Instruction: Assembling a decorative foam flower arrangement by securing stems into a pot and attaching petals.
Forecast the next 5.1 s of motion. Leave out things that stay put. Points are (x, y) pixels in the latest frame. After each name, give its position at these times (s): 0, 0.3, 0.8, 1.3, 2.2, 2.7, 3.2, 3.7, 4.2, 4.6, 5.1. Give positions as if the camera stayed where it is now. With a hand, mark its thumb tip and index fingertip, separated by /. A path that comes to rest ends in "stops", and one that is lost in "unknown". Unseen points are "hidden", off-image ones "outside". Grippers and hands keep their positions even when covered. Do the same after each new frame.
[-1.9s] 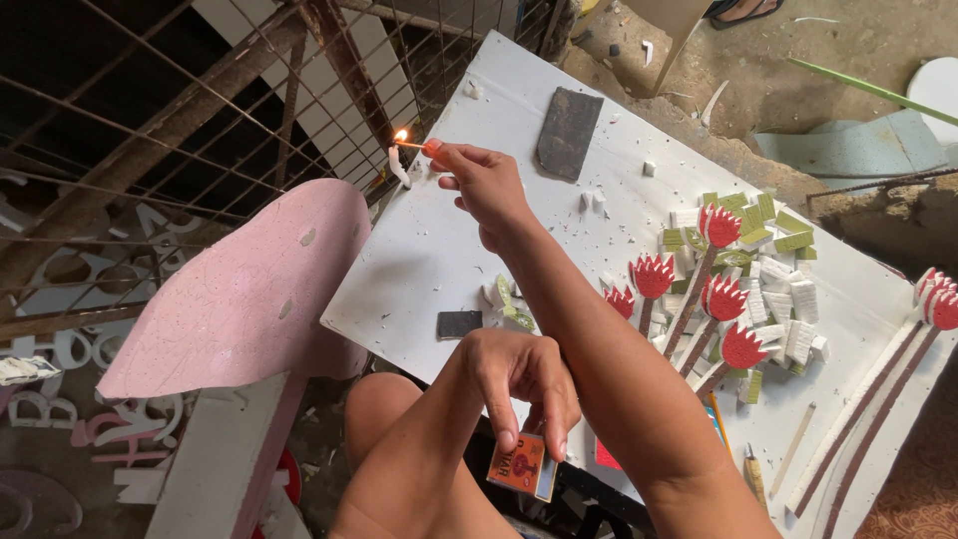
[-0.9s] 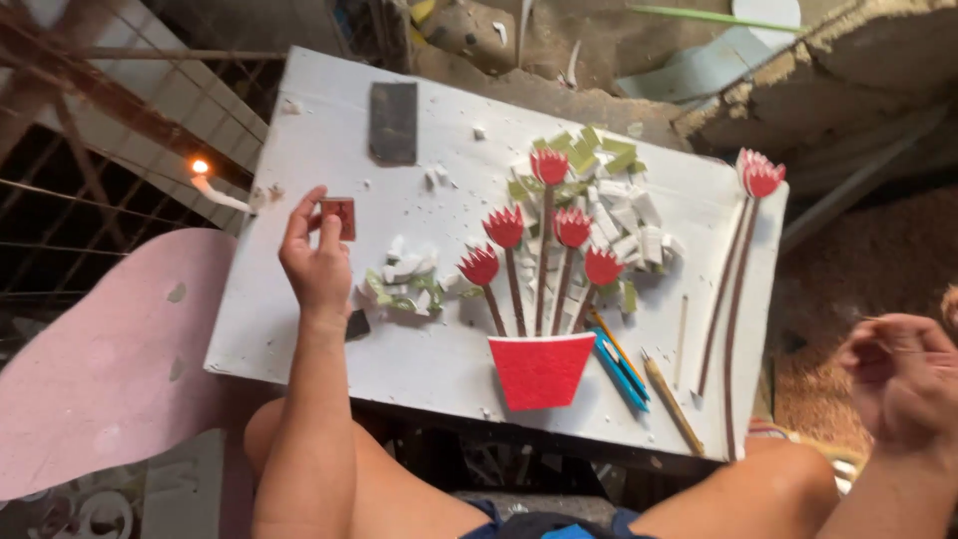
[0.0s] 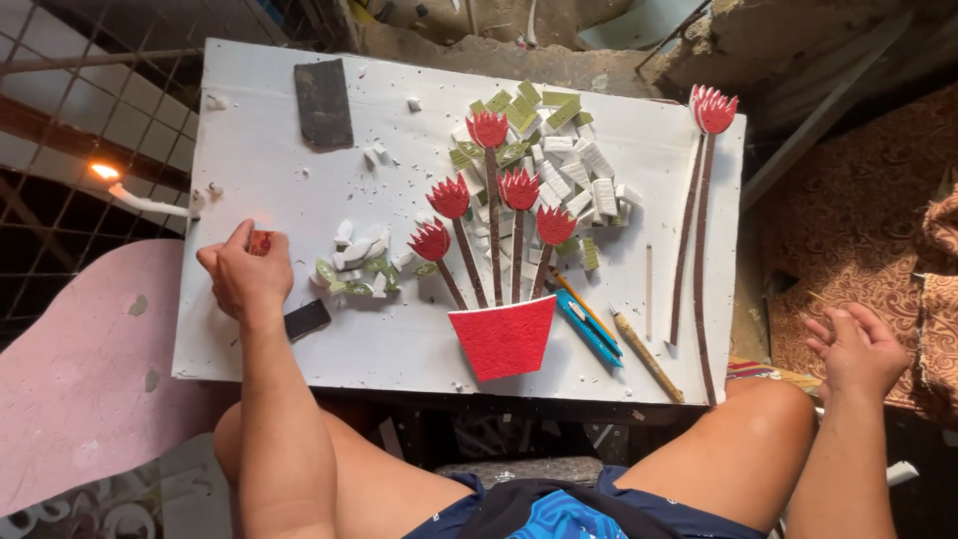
red foam pot with flowers: (504, 334) (504, 334) (506, 336) (495, 339) (372, 337) (398, 328) (338, 305) (403, 312) (452, 313) (492, 320) (491, 354)
left hand: (271, 238)/(249, 222) (294, 225)/(284, 220) (450, 314)/(451, 316) (446, 292)/(442, 279) (307, 268)/(305, 252) (333, 263)/(347, 249) (268, 250)/(281, 234) (340, 251)/(348, 239) (400, 252)/(404, 249) (444, 272)/(446, 264) (383, 311)/(387, 296)
right hand: (831, 311)/(841, 307) (696, 323)/(692, 317) (535, 348)/(535, 349) (529, 355)/(523, 351) (382, 255)/(354, 240) (396, 244)/(383, 212) (470, 219)/(462, 195) (411, 226)/(403, 196) (487, 232)/(472, 193) (549, 292)/(547, 261) (521, 336)/(537, 304)

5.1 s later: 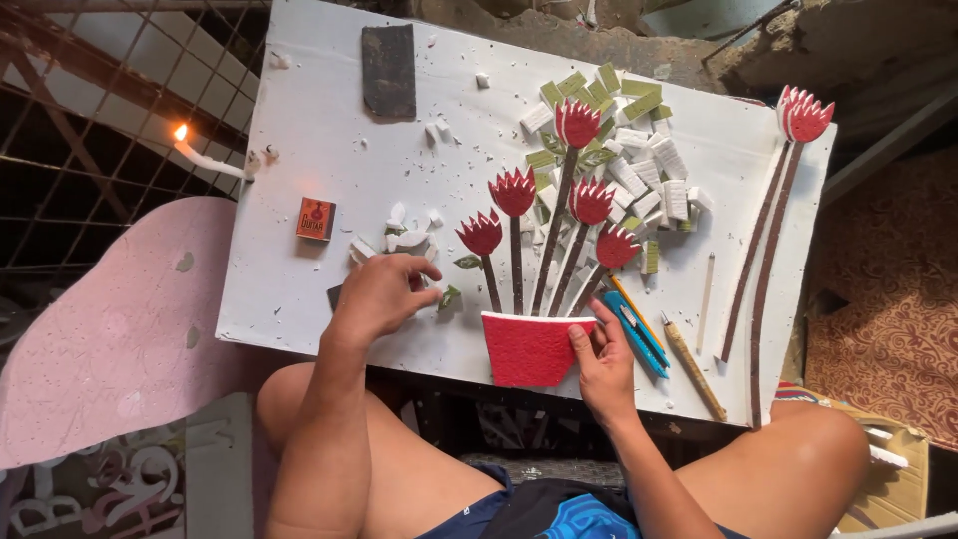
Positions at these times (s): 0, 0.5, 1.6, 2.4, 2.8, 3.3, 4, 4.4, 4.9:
red foam pot with flowers: (534, 346) (535, 338) (529, 340) (529, 340) (530, 339) (527, 334) (531, 336) (536, 336) (564, 284)
small green foam leaf: (449, 298) (451, 287) (552, 280) (545, 271) (514, 257) (507, 254) (517, 277) (521, 272) (525, 272)
left hand: (435, 292)/(439, 277) (453, 299)/(453, 277) (541, 295)/(546, 271) (491, 269)/(490, 264) (493, 278)/(490, 283) (490, 273)/(489, 271) (508, 289)/(512, 278) stops
right hand: (571, 331)/(590, 300) (576, 324)/(596, 296) (548, 294)/(542, 280) (549, 278)/(553, 257) (528, 258)/(526, 245) (523, 251)/(515, 239) (579, 287)/(581, 265) (582, 329)/(606, 301) (612, 281)/(634, 259)

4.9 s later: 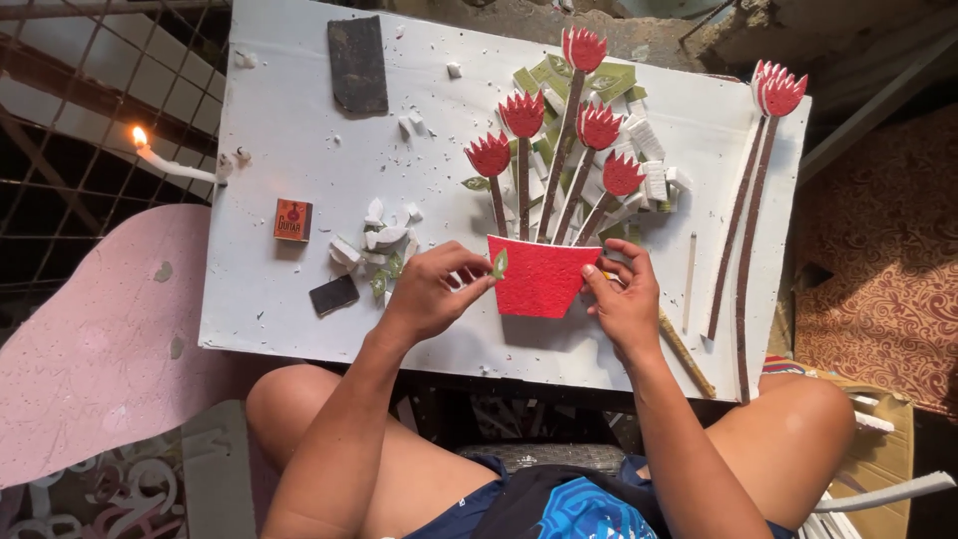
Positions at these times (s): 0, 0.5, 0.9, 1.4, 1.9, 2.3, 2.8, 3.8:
small green foam leaf: (500, 264) (487, 326) (468, 303) (467, 297) stops
blue utility knife: (611, 314) (618, 308) (614, 312) (610, 356) (495, 350) (481, 356) (490, 343) (481, 351)
left hand: (491, 281)/(491, 269) (471, 338)/(471, 336) (455, 319)/(455, 316) (460, 311)/(456, 311) (464, 308)/(462, 301) stops
right hand: (590, 268)/(611, 245) (617, 327)/(623, 312) (615, 331)/(627, 304) (615, 370)/(614, 342) (518, 368)/(503, 328) (508, 367)/(502, 324) (511, 361)/(508, 332) (510, 364)/(502, 332)

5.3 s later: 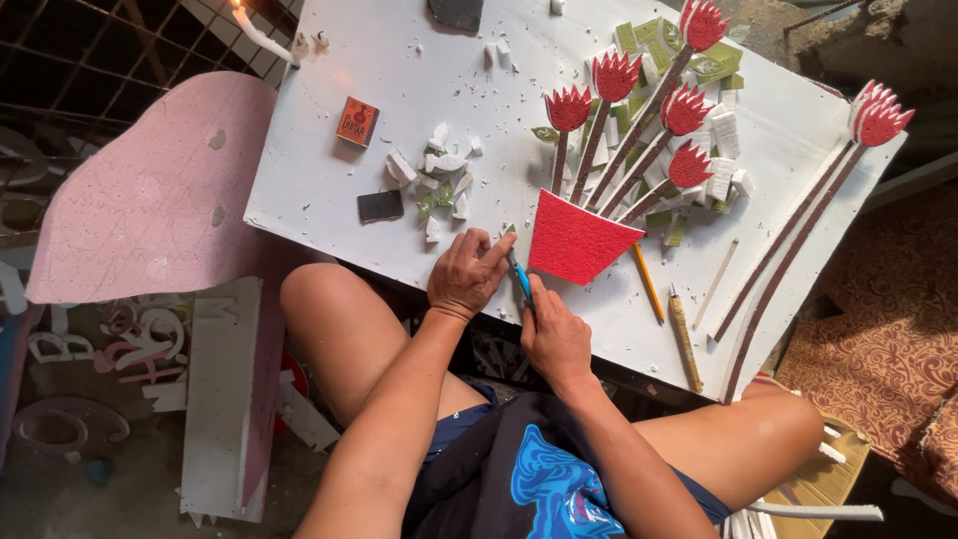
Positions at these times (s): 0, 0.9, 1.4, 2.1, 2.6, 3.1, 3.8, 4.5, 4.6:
small green foam leaf: (507, 232) (501, 232) (602, 234) (619, 194) (596, 152) (591, 147) (595, 148) stops
blue utility knife: (521, 280) (622, 331) (670, 350) stops
left hand: (501, 251)/(509, 238) (492, 242)/(500, 235) (590, 239)/(602, 235) (560, 161)/(542, 149) (576, 163)/(564, 149) (576, 165)/(572, 151) (583, 161)/(576, 154) (585, 157)/(583, 150) (586, 157)/(583, 150)
right hand: (529, 309)/(529, 273) (615, 344)/(628, 313) (605, 246)/(616, 228) (625, 199)/(632, 183) (606, 156)/(609, 140) (600, 143)/(601, 135) (603, 156)/(605, 136) (610, 152)/(616, 135) (608, 154)/(615, 136)

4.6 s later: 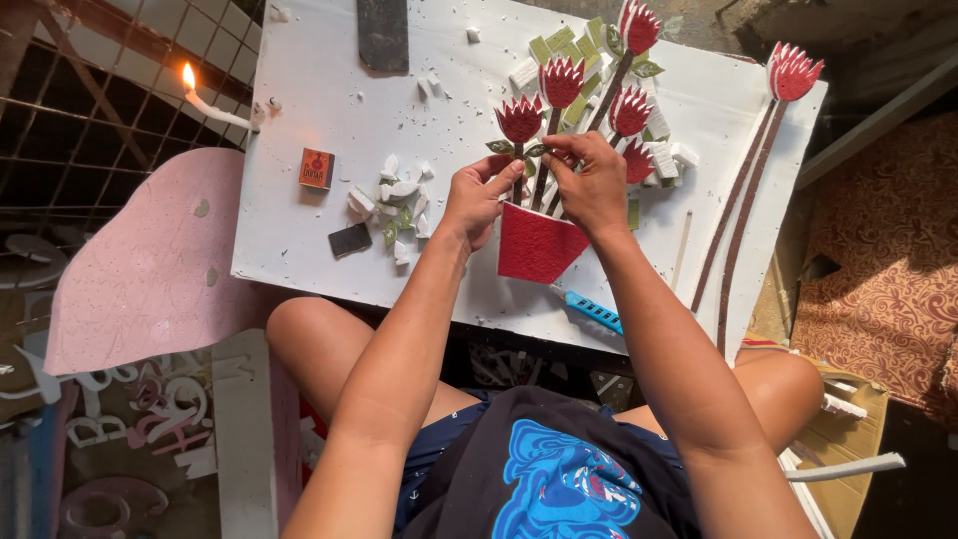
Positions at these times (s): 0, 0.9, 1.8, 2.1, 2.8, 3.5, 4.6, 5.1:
small green foam leaf: (534, 150) (533, 149) (533, 152) (531, 151) (530, 151) (502, 289) (492, 285) (482, 271)
blue utility knife: (593, 310) (593, 310) (593, 310) (593, 310) (593, 310) (593, 310) (579, 337) (523, 345)
left hand: (526, 163)/(525, 157) (521, 164)/(520, 158) (522, 163)/(520, 157) (522, 164)/(520, 158) (525, 164)/(518, 159) (484, 252)/(484, 242) (494, 292)/(498, 279) (479, 269)/(481, 263)
right hand: (543, 155)/(544, 138) (538, 153)/(541, 137) (539, 154)/(540, 141) (536, 151)/(536, 140) (535, 158)/(536, 139) (514, 294)/(509, 281) (577, 338)/(586, 314) (528, 337)/(526, 320)

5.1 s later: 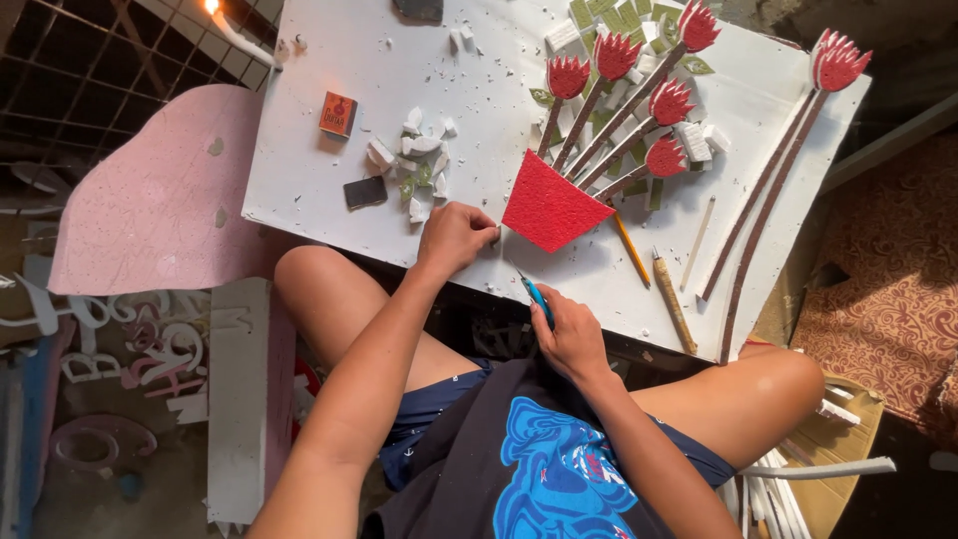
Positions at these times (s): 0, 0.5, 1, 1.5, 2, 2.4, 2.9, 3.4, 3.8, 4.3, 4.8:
small green foam leaf: (495, 237) (497, 233) (504, 228) (504, 229) (505, 230) (507, 231) (507, 229) (506, 231) (505, 230) (506, 230) (495, 216)
blue utility knife: (539, 301) (547, 270) (541, 286) (521, 275) (519, 272) (518, 272) (516, 271) (515, 270) (512, 264) (514, 264) (546, 271)
right hand: (535, 307)/(534, 290) (546, 277)/(542, 262) (543, 299)/(542, 280) (528, 291)/(527, 270) (528, 289)/(526, 269) (527, 290)/(526, 269) (528, 291)/(528, 269) (528, 291)/(527, 267) (524, 287)/(524, 264) (525, 287)/(526, 263) (556, 293)/(553, 271)

